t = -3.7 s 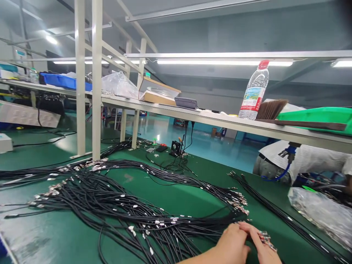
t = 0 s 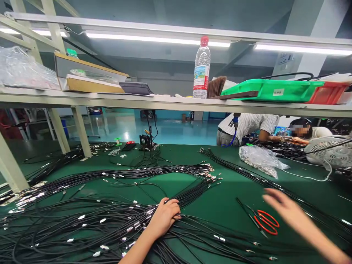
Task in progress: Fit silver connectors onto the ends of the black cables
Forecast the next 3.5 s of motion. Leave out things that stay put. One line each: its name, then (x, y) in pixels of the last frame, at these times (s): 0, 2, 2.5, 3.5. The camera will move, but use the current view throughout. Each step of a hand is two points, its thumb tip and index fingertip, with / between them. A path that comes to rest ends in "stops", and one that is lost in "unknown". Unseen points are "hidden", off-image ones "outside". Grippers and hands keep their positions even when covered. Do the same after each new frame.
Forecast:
few black cables with white labels: hidden (189, 224) (192, 213) (192, 195)
left hand: (178, 214)/(179, 218) (171, 214)/(174, 211) (170, 212)/(175, 211) (164, 205)/(168, 206)
right hand: (259, 198)/(257, 194) (208, 225)/(212, 234) (213, 214)/(214, 222) (216, 197)/(219, 205)

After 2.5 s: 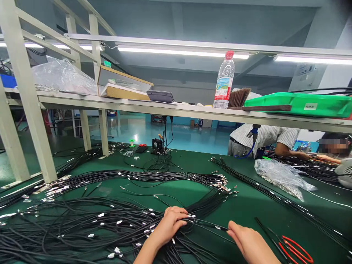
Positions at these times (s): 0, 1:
few black cables with white labels: (209, 226) (209, 206)
left hand: (186, 221)/(191, 220) (180, 213)/(183, 214)
right hand: (232, 231)/(234, 241) (237, 212)/(239, 222)

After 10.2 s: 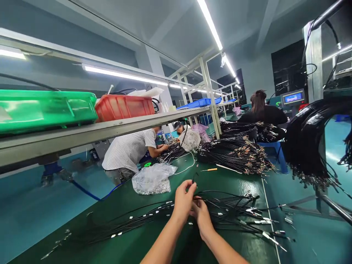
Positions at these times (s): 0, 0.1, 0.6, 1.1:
short looped black cable: (195, 182) (183, 178) (164, 192) outside
left hand: (197, 184)/(197, 184) (185, 180)/(186, 182) (164, 198)/(168, 201) outside
right hand: (191, 196)/(190, 198) (192, 197)/(192, 200) (184, 213)/(185, 214) (194, 210)/(191, 207)

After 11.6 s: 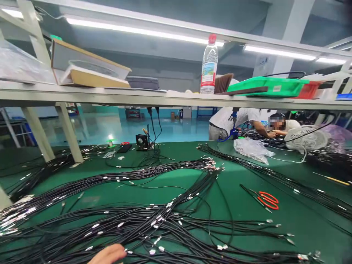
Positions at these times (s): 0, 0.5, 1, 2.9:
thick bundle of black cables with white labels: (168, 208) (175, 206) (180, 203) (189, 208)

